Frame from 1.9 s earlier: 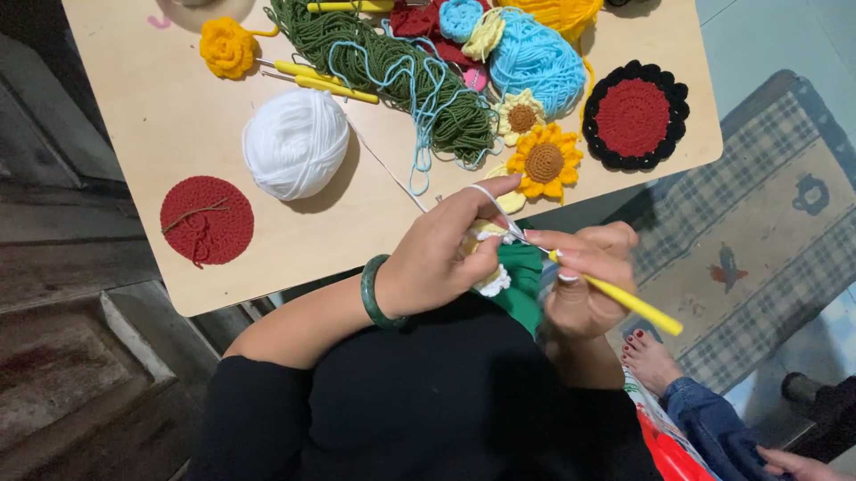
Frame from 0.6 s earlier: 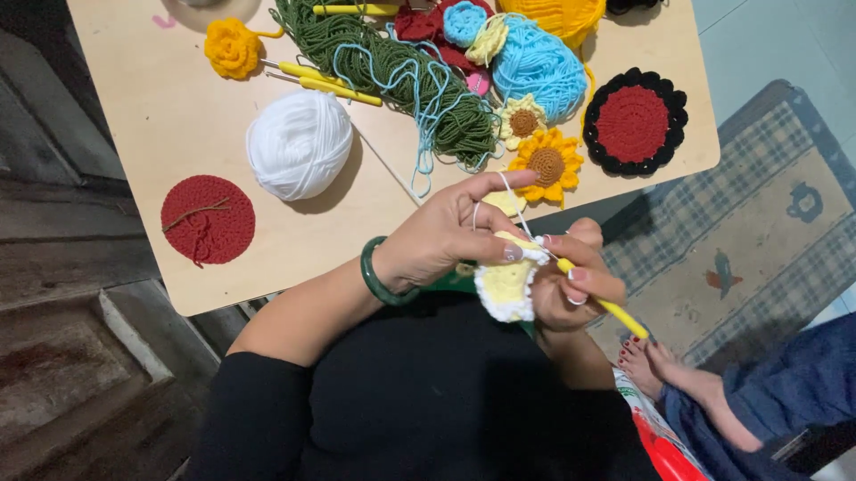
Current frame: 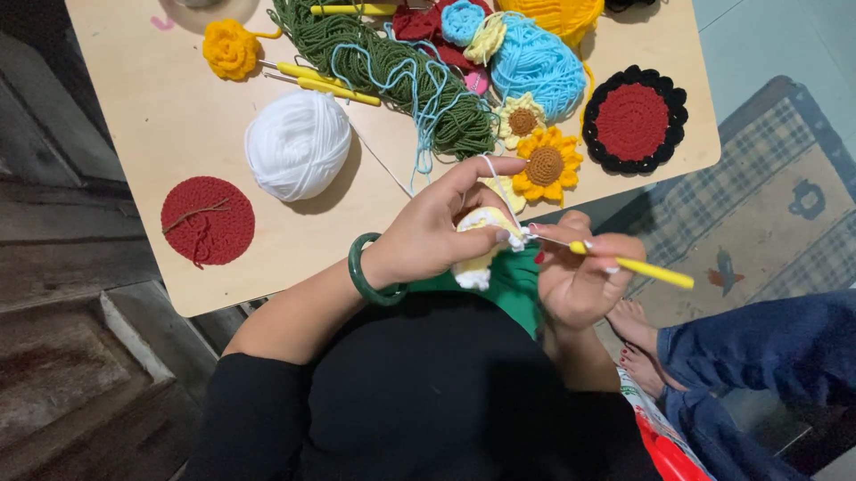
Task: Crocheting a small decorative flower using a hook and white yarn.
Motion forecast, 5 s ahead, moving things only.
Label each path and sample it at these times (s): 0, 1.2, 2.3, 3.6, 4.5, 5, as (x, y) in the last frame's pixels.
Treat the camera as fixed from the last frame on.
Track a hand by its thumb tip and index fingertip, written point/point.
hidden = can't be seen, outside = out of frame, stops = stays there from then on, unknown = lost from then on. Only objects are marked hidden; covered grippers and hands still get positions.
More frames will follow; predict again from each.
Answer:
yellow-handled crochet hook: (610, 258) (588, 254) (594, 238) (572, 249) (561, 234) (573, 239)
pale yellow crochet flower with white edging: (484, 246) (482, 264) (479, 276) (494, 257) (498, 279) (500, 256)
left hand: (505, 234)/(521, 160) (512, 249)/(539, 150) (500, 270)/(557, 202) (518, 236)/(517, 147) (494, 200)/(493, 156) (491, 227)/(477, 133)
right hand: (612, 270)/(586, 252) (598, 256)/(571, 253) (604, 240)/(576, 246) (562, 251)/(556, 247) (557, 240)/(545, 236) (570, 243)/(554, 242)

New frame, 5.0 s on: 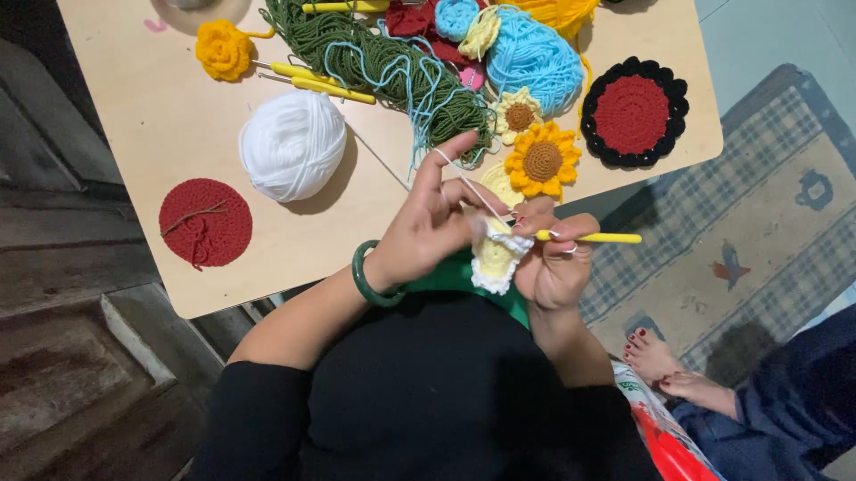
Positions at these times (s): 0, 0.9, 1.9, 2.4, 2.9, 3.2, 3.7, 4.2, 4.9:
yellow-handled crochet hook: (572, 237) (571, 260) (560, 231) (568, 232) (568, 276) (546, 288) (582, 265) (588, 263) (571, 267)
pale yellow crochet flower with white edging: (498, 255) (485, 266) (494, 287) (501, 269) (486, 267) (489, 268) (483, 262) (472, 262) (486, 271)
left hand: (487, 227)/(472, 131) (511, 240)/(467, 130) (474, 235)/(483, 205) (460, 223)/(489, 226) (514, 246)/(524, 200) (517, 248)/(525, 198) (516, 243)/(521, 182) (508, 240)/(526, 186) (515, 245)/(536, 186)
right hand: (569, 241)/(553, 240) (551, 261)/(543, 255) (563, 237)/(548, 237) (563, 237)/(542, 233) (554, 278)/(544, 268) (525, 285)/(526, 276) (576, 271)/(568, 262) (585, 268)/(576, 262) (555, 269)/(549, 265)

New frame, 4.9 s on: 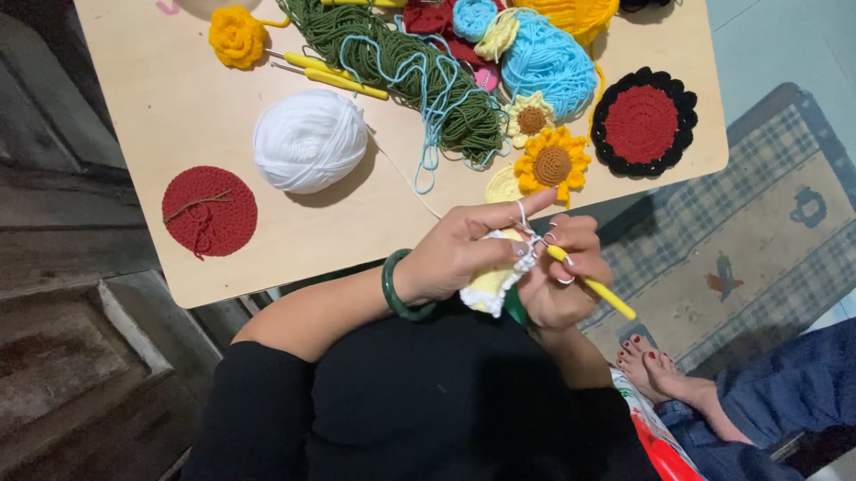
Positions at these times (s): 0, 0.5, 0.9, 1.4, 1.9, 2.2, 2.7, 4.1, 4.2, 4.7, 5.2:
yellow-handled crochet hook: (579, 273) (595, 273) (590, 287) (592, 274) (599, 258) (577, 274) (594, 245) (558, 315) (560, 310) (567, 302) (605, 297)
pale yellow crochet flower with white edging: (495, 273) (481, 272) (492, 274) (483, 280) (475, 275) (506, 278) (509, 272) (497, 253) (499, 260) (508, 286) (487, 266)
left hand: (525, 249)/(549, 191) (510, 254)/(540, 200) (522, 254)/(546, 188) (517, 259)/(549, 183) (507, 259)/(546, 192) (536, 264)/(558, 179) (524, 255)/(531, 170) (510, 241)/(512, 160) (516, 248)/(515, 161) (525, 269)/(509, 139) (511, 258)/(517, 134)
right hand: (564, 274)/(557, 270) (585, 275)/(582, 274) (571, 287)/(563, 282) (582, 277)/(577, 271) (601, 268)/(592, 260) (559, 282)/(548, 273) (590, 247)/(578, 244) (524, 302)/(541, 291) (524, 296)/(540, 282) (536, 293)/(547, 286) (590, 298)/(583, 285)

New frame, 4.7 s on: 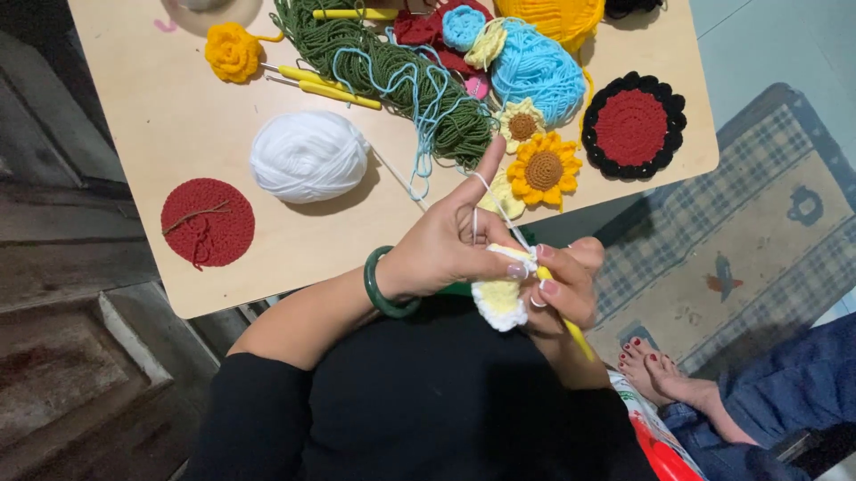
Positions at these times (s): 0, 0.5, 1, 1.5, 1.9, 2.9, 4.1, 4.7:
yellow-handled crochet hook: (560, 302) (597, 296) (599, 255) (590, 258) (568, 276) (558, 279) (582, 263) (591, 260)
pale yellow crochet flower with white edging: (502, 287) (480, 268) (486, 259) (491, 258) (494, 262) (496, 249) (501, 247) (494, 253)
left hand: (517, 269)/(498, 143) (503, 259)/(506, 138) (520, 255)/(532, 150) (528, 241)/(530, 134) (531, 252)/(537, 139) (518, 248)/(525, 165) (528, 242)/(527, 149) (518, 258)/(540, 183)
right hand: (530, 294)/(540, 287) (582, 297)/(576, 285) (603, 261)/(582, 248) (597, 263)/(581, 251) (556, 268)/(544, 267) (545, 286)/(538, 271) (585, 266)/(575, 260) (602, 268)/(587, 262)

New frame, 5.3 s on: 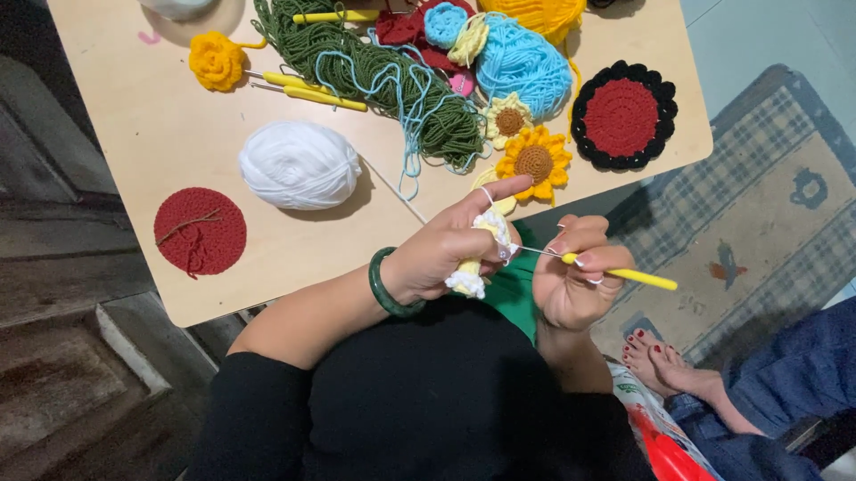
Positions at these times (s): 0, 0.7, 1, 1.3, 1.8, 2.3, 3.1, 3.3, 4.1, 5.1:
yellow-handled crochet hook: (598, 266) (583, 284) (577, 283) (597, 238) (580, 238) (594, 238) (590, 252) (571, 283) (575, 281) (591, 263)
pale yellow crochet flower with white edging: (481, 254) (493, 256) (499, 260) (520, 237) (499, 262) (514, 270) (511, 266) (506, 262) (495, 270) (476, 272)
left hand: (500, 257)/(530, 184) (519, 256)/(538, 168) (527, 263)/(543, 173) (515, 268)/(519, 176) (473, 268)/(477, 245) (496, 266)/(513, 229) (504, 244)/(526, 210) (519, 245)/(533, 198) (521, 252)/(536, 196) (504, 252)/(532, 205)
right hand: (598, 274)/(581, 271) (576, 290)/(563, 279) (569, 294)/(561, 277) (600, 244)/(584, 239) (581, 247)/(559, 242) (599, 247)/(577, 244) (587, 259)/(569, 250) (533, 287)/(550, 280) (565, 287)/(557, 286) (597, 272)/(583, 269)

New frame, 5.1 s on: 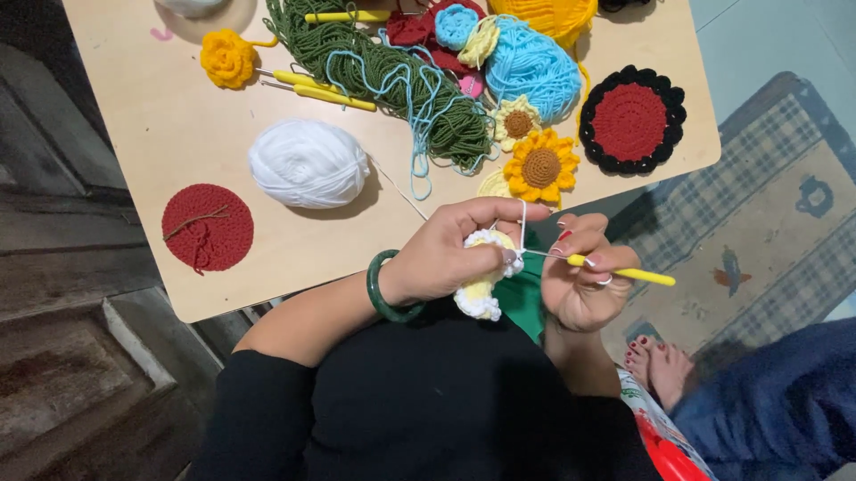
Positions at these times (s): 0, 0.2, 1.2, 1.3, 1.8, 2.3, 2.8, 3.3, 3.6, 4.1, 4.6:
yellow-handled crochet hook: (599, 266) (599, 259) (591, 270) (598, 271) (553, 291) (594, 272) (602, 262) (588, 258) (593, 247) (611, 251) (604, 284)
pale yellow crochet flower with white edging: (484, 273) (484, 272) (491, 275) (484, 275) (497, 273) (482, 278) (474, 279) (516, 279) (514, 272) (497, 263) (497, 259)
left hand: (514, 253)/(542, 206) (514, 250)/(541, 204) (517, 252)/(548, 192) (511, 251)/(543, 198) (523, 253)/(543, 183) (512, 257)/(545, 200) (504, 261)/(548, 204) (520, 264)/(538, 190) (519, 253)/(531, 174) (500, 243)/(517, 166) (500, 237)/(517, 169)
right hand: (605, 275)/(591, 272) (608, 267)/(592, 263) (584, 277)/(578, 273) (593, 276)/(588, 273) (521, 284)/(528, 281) (584, 275)/(581, 272) (604, 270)/(596, 264) (582, 265)/(570, 259) (592, 253)/(575, 246) (595, 255)/(577, 253) (569, 278)/(557, 264)

